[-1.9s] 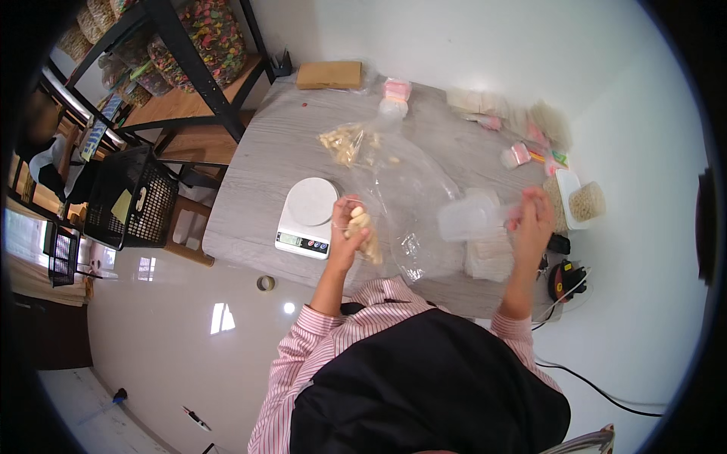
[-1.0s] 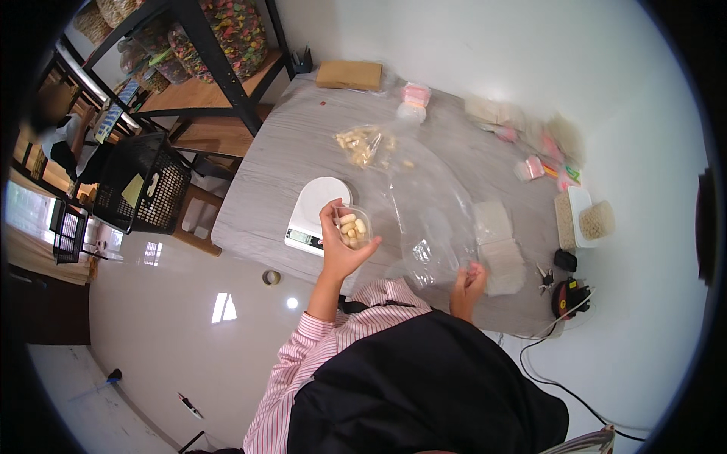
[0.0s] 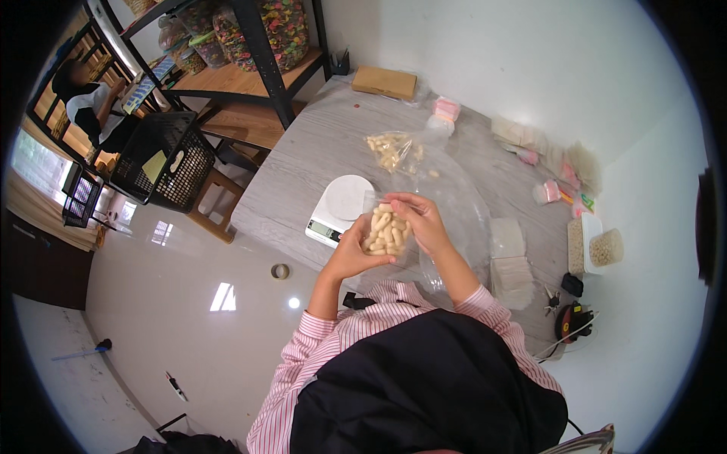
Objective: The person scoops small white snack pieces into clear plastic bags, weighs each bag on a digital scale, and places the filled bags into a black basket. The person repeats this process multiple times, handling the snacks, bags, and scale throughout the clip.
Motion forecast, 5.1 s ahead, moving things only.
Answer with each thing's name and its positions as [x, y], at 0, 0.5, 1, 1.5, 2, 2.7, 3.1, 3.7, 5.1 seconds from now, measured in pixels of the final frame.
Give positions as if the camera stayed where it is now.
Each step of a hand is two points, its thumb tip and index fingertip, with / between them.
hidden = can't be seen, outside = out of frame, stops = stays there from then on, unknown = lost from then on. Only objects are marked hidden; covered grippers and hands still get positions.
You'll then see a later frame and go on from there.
small clear zip bag of white snacks: [386, 229] [378, 223] [381, 240] [359, 190] [359, 193] [354, 195] [374, 255] [390, 249] [395, 218]
translucent plastic scoop: [432, 261] [432, 261] [432, 261] [432, 261] [432, 261] [432, 261] [432, 261] [432, 261] [455, 121]
large clear plastic bag of snacks: [435, 195] [435, 195] [435, 195] [435, 195] [435, 195] [435, 195] [435, 195] [435, 201] [433, 180]
left hand: [395, 254]/[384, 218] [387, 246]/[376, 215] [386, 258]/[379, 228] [270, 248]/[263, 240] [261, 249]/[258, 241] [306, 248]/[273, 225] [396, 280]/[374, 215] [407, 273]/[394, 216] [384, 189]/[393, 186]
right hand: [392, 205]/[385, 198] [386, 201]/[383, 193] [390, 219]/[387, 210] [380, 190]/[383, 185] [398, 180]/[401, 181] [372, 195]/[377, 182] [387, 254]/[385, 235] [465, 275]/[473, 269] [444, 192]/[442, 182]

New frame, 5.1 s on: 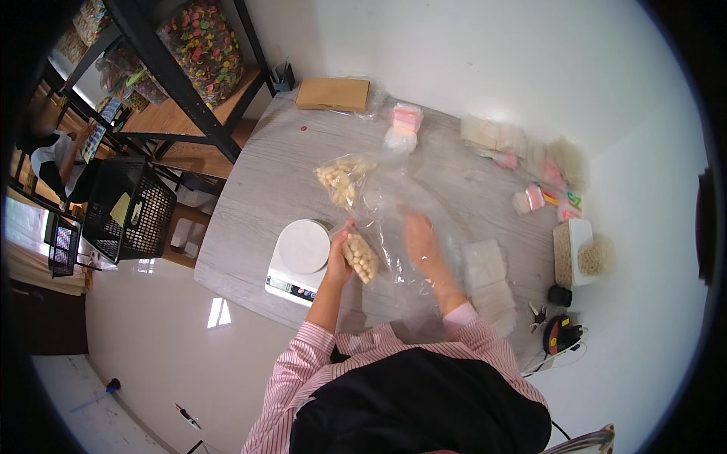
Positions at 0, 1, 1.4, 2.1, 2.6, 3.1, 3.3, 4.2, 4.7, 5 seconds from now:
small clear zip bag of white snacks: [360, 254] [358, 245] [358, 243] [359, 235] [345, 268] [370, 278] [378, 274] [375, 285] stops
translucent plastic scoop: [394, 209] [395, 203] [388, 196] [389, 193] [410, 240] [474, 313] [502, 320] [417, 262] [391, 283] [386, 286]
large clear plastic bag of snacks: [394, 216] [396, 216] [395, 213] [395, 218] [390, 233] [397, 236] stops
left hand: [341, 232]/[353, 222] [338, 224]/[352, 214] [338, 220]/[352, 212] [339, 214]/[352, 204] [363, 277]/[333, 229] [380, 292]/[348, 235] [375, 277]/[360, 249] [364, 273]/[360, 241] [394, 303]/[357, 249] [393, 298]/[350, 249]
right hand: [409, 224]/[407, 212] [410, 232]/[410, 221] [402, 225]/[403, 216] [405, 218]/[402, 226] [432, 268]/[429, 264] [495, 333]/[492, 333] [522, 339]/[517, 338] [462, 256]/[456, 263] [420, 282]/[422, 274] [418, 292]/[423, 288]

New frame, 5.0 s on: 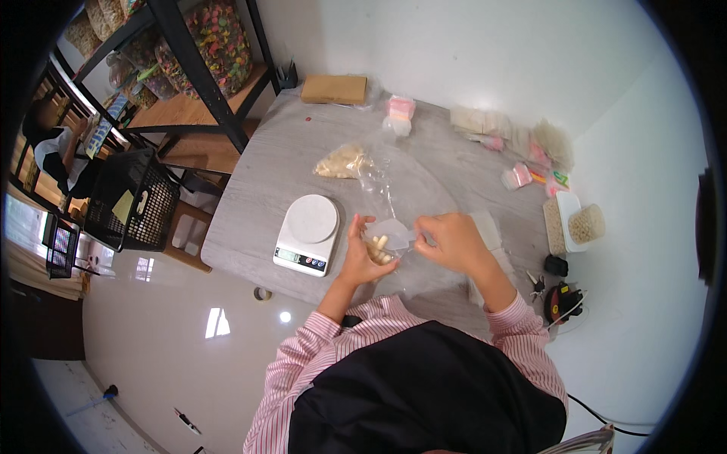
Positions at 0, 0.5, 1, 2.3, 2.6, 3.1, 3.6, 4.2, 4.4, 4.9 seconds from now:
small clear zip bag of white snacks: [379, 250] [369, 245] [371, 251] [337, 256] [335, 249] [321, 215] [323, 213] [321, 213] [314, 218] [351, 253]
translucent plastic scoop: [392, 235] [481, 258] [431, 248] hidden hidden [426, 232] stops
left hand: [396, 262]/[356, 213] [388, 255]/[345, 211] [390, 260]/[346, 219] [347, 274]/[332, 244] [332, 261]/[311, 226] [241, 283]/[228, 276] [245, 287]/[235, 279] [247, 287]/[234, 279] [283, 277]/[242, 264] [378, 276]/[341, 220]
right hand: [421, 239]/[425, 236] [514, 271]/[510, 278] [449, 273]/[442, 271] [344, 242]/[346, 234] [348, 236]/[349, 231] [339, 204]/[345, 203] [353, 193]/[364, 189] [346, 208]/[356, 195] [338, 219]/[341, 201] [364, 264]/[365, 245]

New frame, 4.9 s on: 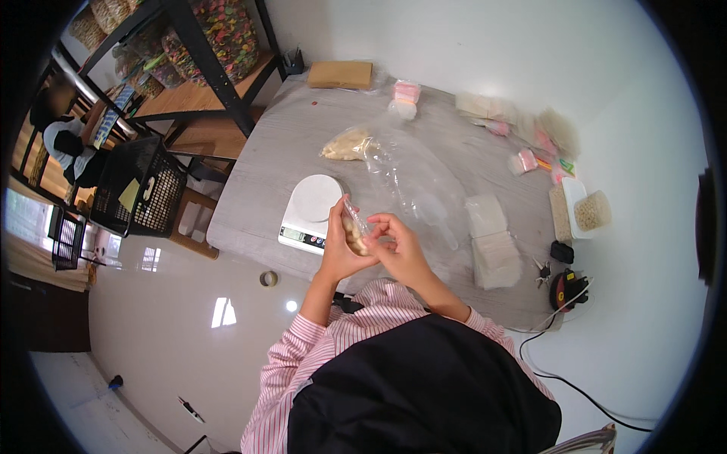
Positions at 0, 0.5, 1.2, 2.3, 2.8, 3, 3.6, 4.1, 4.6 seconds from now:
small clear zip bag of white snacks: [356, 230] [358, 239] [366, 237] [368, 194] [370, 208] [379, 216] [395, 228] [395, 226] [380, 225]
translucent plastic scoop: [433, 212] [433, 212] [433, 212] [389, 151] [422, 172] [450, 220] [470, 227] [460, 209] [448, 233]
left hand: [383, 254]/[346, 198] [377, 253]/[354, 218] [359, 217]/[361, 202] [347, 168]/[359, 167] [374, 200]/[362, 177] [396, 226]/[373, 190] [413, 243]/[389, 203] [412, 240]/[386, 201] [402, 237]/[367, 197]
right hand: [368, 240]/[369, 221] [425, 267]/[427, 258] [438, 243]/[447, 240] [405, 169]/[403, 166] [445, 203]/[438, 203] [470, 252]/[463, 250] [508, 260]/[502, 252] [497, 252]/[498, 238] [469, 260]/[465, 260]

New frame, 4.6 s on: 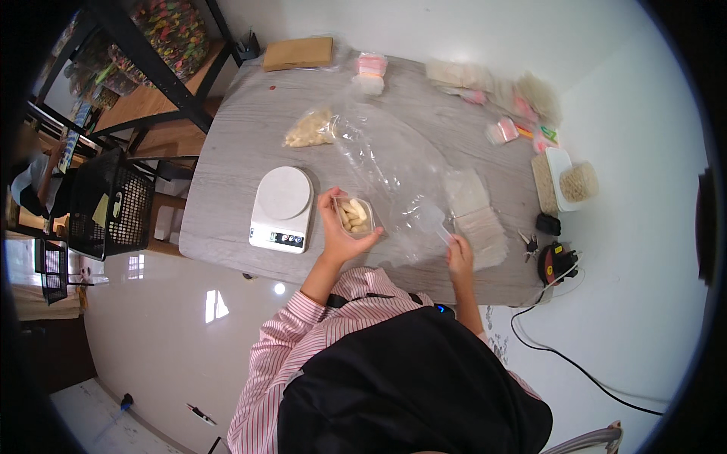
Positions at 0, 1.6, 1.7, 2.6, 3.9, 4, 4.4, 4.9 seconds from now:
small clear zip bag of white snacks: [354, 215] [327, 239] [327, 239] [297, 187] [294, 185] [290, 185] [325, 230] [341, 231]
translucent plastic scoop: [428, 217] hidden hidden hidden [418, 193] stops
left hand: [379, 228]/[336, 189] [326, 260]/[318, 234] [324, 259]/[315, 234] [203, 276]/[193, 272] outside outside [359, 251]/[303, 201] [369, 249]/[332, 202]
right hand: [452, 240]/[447, 239] [313, 217]/[312, 210] [314, 219]/[312, 212] [330, 161]/[331, 160] [320, 176]/[322, 179] [315, 178]/[316, 182] [342, 234]/[343, 231] [447, 220]/[453, 211]

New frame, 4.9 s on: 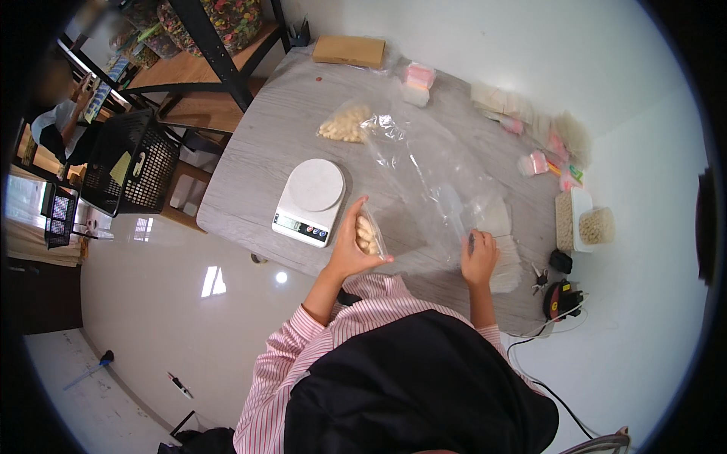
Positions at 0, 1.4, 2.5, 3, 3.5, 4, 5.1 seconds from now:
small clear zip bag of white snacks: [367, 233] [368, 185] [395, 226] [396, 227] [371, 217] [347, 219] [321, 178]
translucent plastic scoop: [452, 211] [388, 129] [499, 245] [437, 239] [488, 258] [436, 224] [436, 224]
large clear plastic bag of snacks: [417, 173] [412, 154] [408, 176] stops
left hand: [393, 255]/[364, 203] [358, 160]/[356, 155] [418, 244]/[388, 198] [418, 244]/[389, 197] [394, 234]/[360, 187] [376, 238]/[326, 194] [254, 276]/[212, 282]
right hand: [468, 240]/[475, 233] [405, 146]/[404, 144] [526, 273]/[519, 273] [470, 268]/[470, 258] [512, 270]/[511, 267] [464, 248]/[465, 242] [349, 161]/[352, 166]

